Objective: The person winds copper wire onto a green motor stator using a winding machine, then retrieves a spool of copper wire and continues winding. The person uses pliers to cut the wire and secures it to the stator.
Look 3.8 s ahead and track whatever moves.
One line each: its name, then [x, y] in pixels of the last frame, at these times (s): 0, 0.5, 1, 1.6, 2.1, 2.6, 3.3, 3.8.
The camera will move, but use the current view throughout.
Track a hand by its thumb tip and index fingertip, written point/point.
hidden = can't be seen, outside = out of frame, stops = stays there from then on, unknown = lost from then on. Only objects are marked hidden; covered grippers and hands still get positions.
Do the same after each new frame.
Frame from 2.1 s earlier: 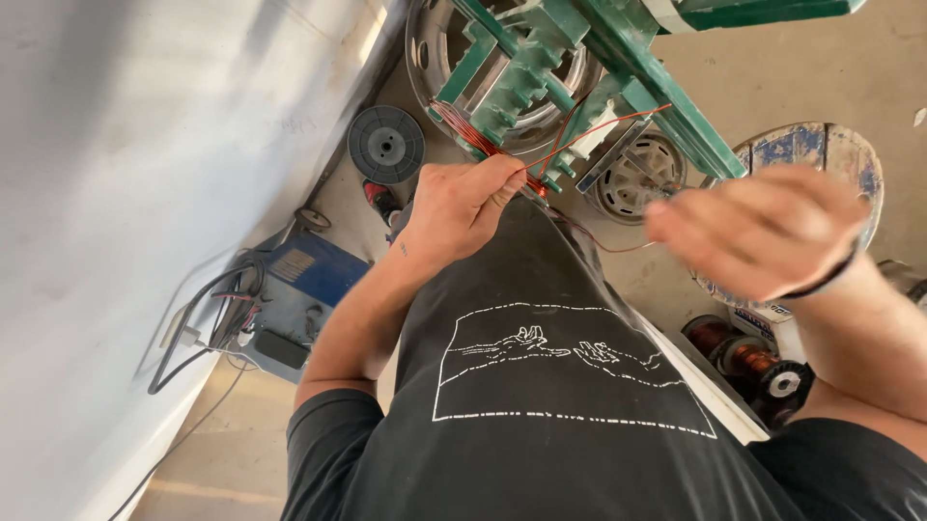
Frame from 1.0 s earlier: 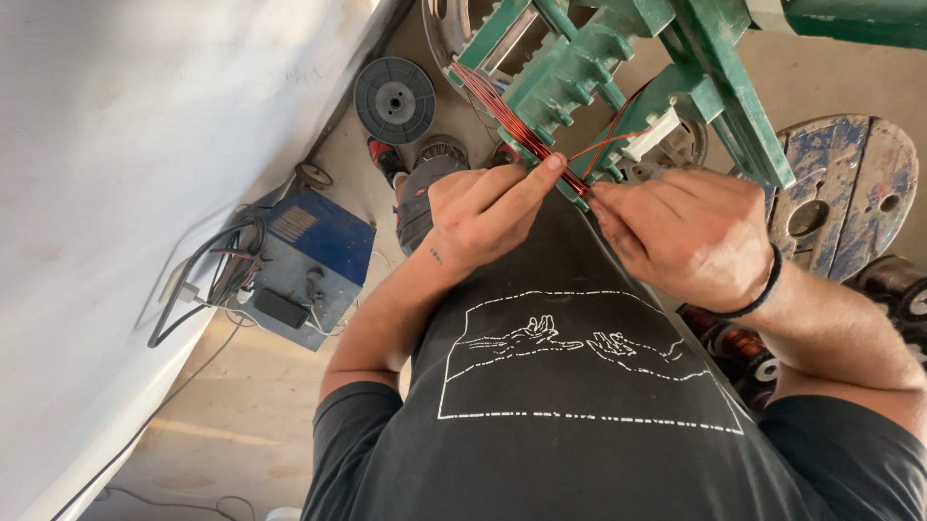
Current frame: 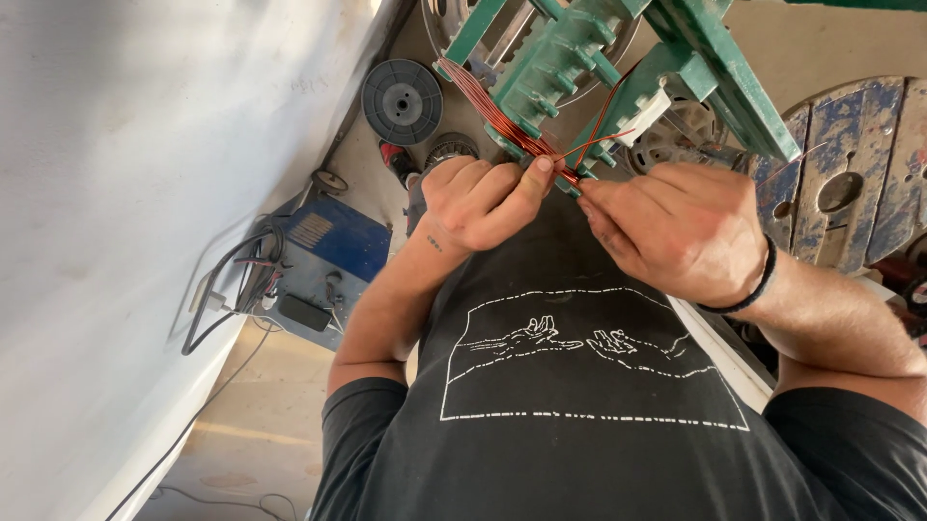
loose length of copper wire: [597, 140] [601, 146] [556, 172] [592, 163] [615, 200] [584, 177] [621, 220] [588, 185]
green winding form with copper coil: [601, 69] [598, 71] [545, 112] [504, 135] [538, 130] [534, 137] [554, 150] [535, 152]
left hand: [549, 159]/[540, 164] [556, 157]/[539, 166] [540, 157]/[534, 167] [532, 162]/[530, 181] [540, 168]/[561, 160] [539, 169]/[563, 166] [567, 185]/[571, 172] [546, 180]/[560, 168]
right hand: [585, 197]/[592, 192] [588, 192]/[604, 195] [564, 142]/[570, 136] [650, 166]/[649, 161] [625, 174]/[605, 185] [593, 189]/[600, 166] [734, 195]/[706, 195] [612, 181]/[613, 179]

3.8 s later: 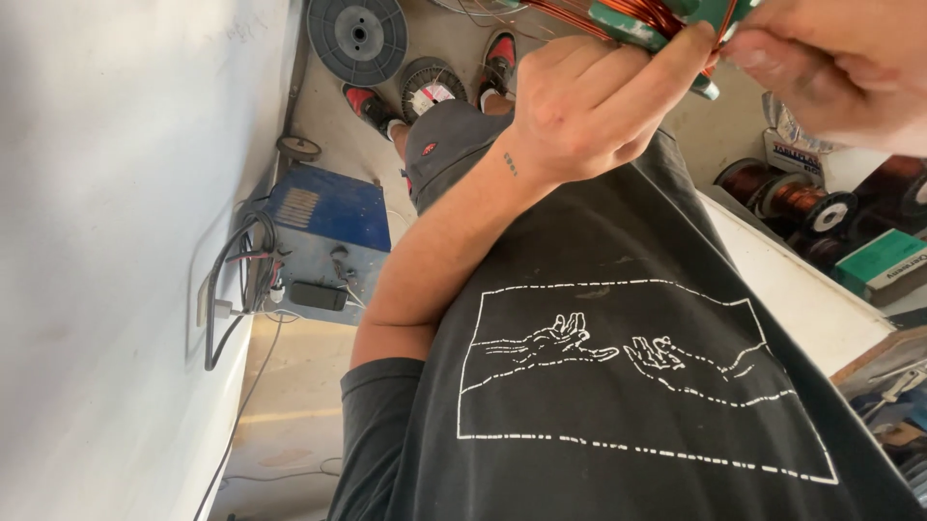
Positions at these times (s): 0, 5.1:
loose length of copper wire: [716, 58] [743, 68]
left hand: [684, 58]/[703, 33] [676, 70]/[689, 50]
right hand: [736, 45]/[716, 46] [745, 74]/[792, 22]

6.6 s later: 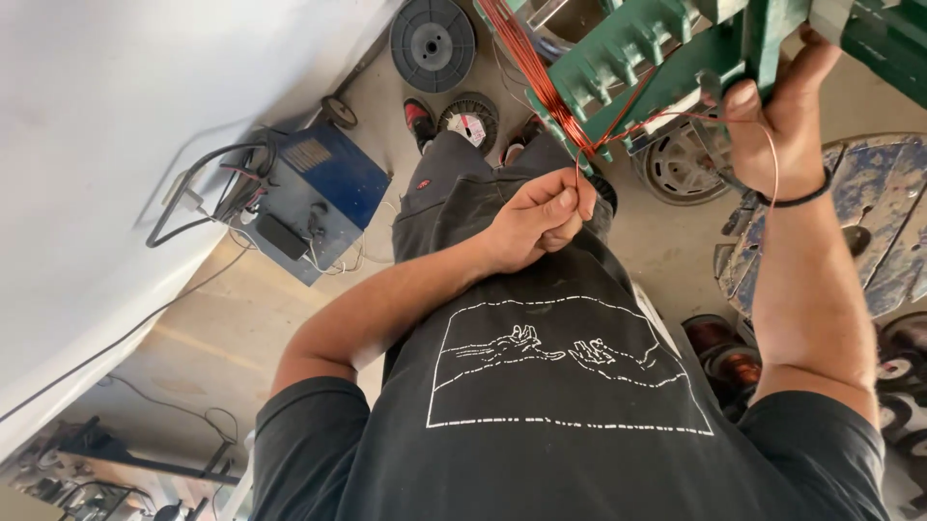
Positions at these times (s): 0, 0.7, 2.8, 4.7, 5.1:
loose length of copper wire: [710, 119] [731, 53] outside stops
green winding form with copper coil: [652, 61] [635, 41] [520, 22] stops
left hand: [569, 196]/[585, 213] [602, 158]/[613, 181] [457, 216]/[463, 206] [459, 219]/[461, 213] [400, 172]/[401, 164]
right hand: [741, 96]/outside [743, 53]/outside unknown

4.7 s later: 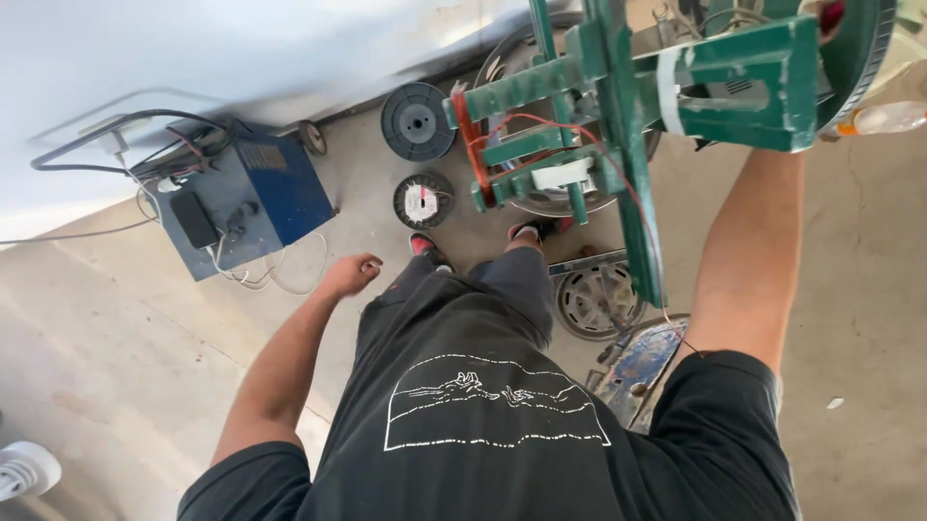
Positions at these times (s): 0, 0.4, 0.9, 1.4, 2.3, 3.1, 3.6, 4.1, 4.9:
loose length of copper wire: [608, 156] [608, 156] [608, 156] [535, 141] [542, 156] [542, 155] [542, 166] [495, 149] [423, 121]
red and blue cutting pliers: [831, 17] [818, 218] [561, 294] [536, 212] [532, 194] [539, 197] [543, 201] [541, 210] [394, 291]
left hand: [378, 271]/[383, 267] [338, 203]/[343, 198] [521, 113]/[528, 90] [532, 141]/[529, 135] [530, 151]/[529, 134] [534, 148]/[521, 127] [531, 154]/[516, 138] [498, 133]/[492, 123] [282, 144]/[288, 146]
right hand: outside/[915, 24] [833, 223]/[815, 196] [539, 315]/[536, 292] [501, 264]/[564, 209] [499, 241]/[561, 181] [504, 237]/[553, 206] [516, 242]/[542, 220] [523, 260]/[548, 231] [366, 292]/[400, 296]

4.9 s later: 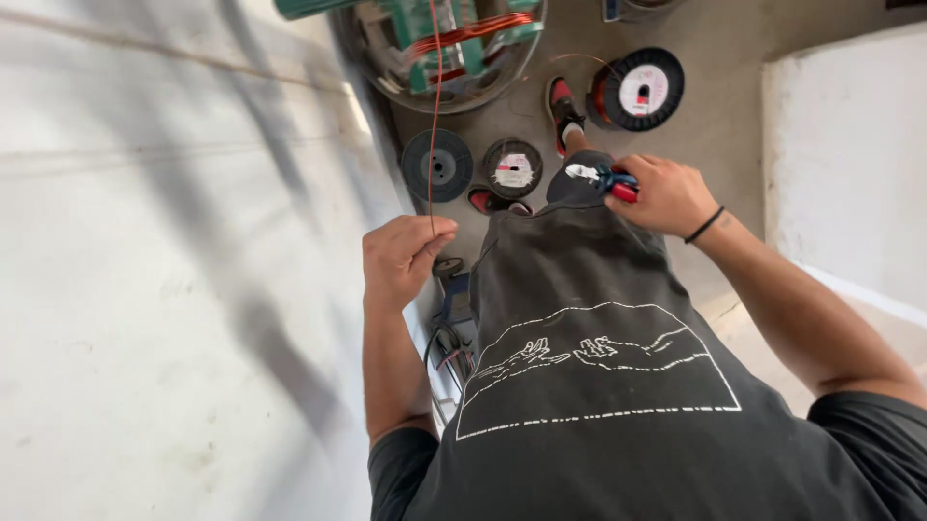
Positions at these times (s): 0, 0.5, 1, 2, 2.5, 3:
loose length of copper wire: [436, 123] [771, 88] outside [794, 182] [717, 204] [871, 130]
red and blue cutting pliers: [608, 179] [808, 132] outside outside stops
left hand: [454, 232]/[456, 229] [653, 241]/[652, 238] [793, 243]/[789, 237] [718, 204]/[700, 207] [678, 198]/[659, 201] [812, 132]/[783, 141]
right hand: [607, 200]/[617, 166] [820, 165]/[824, 151] unknown

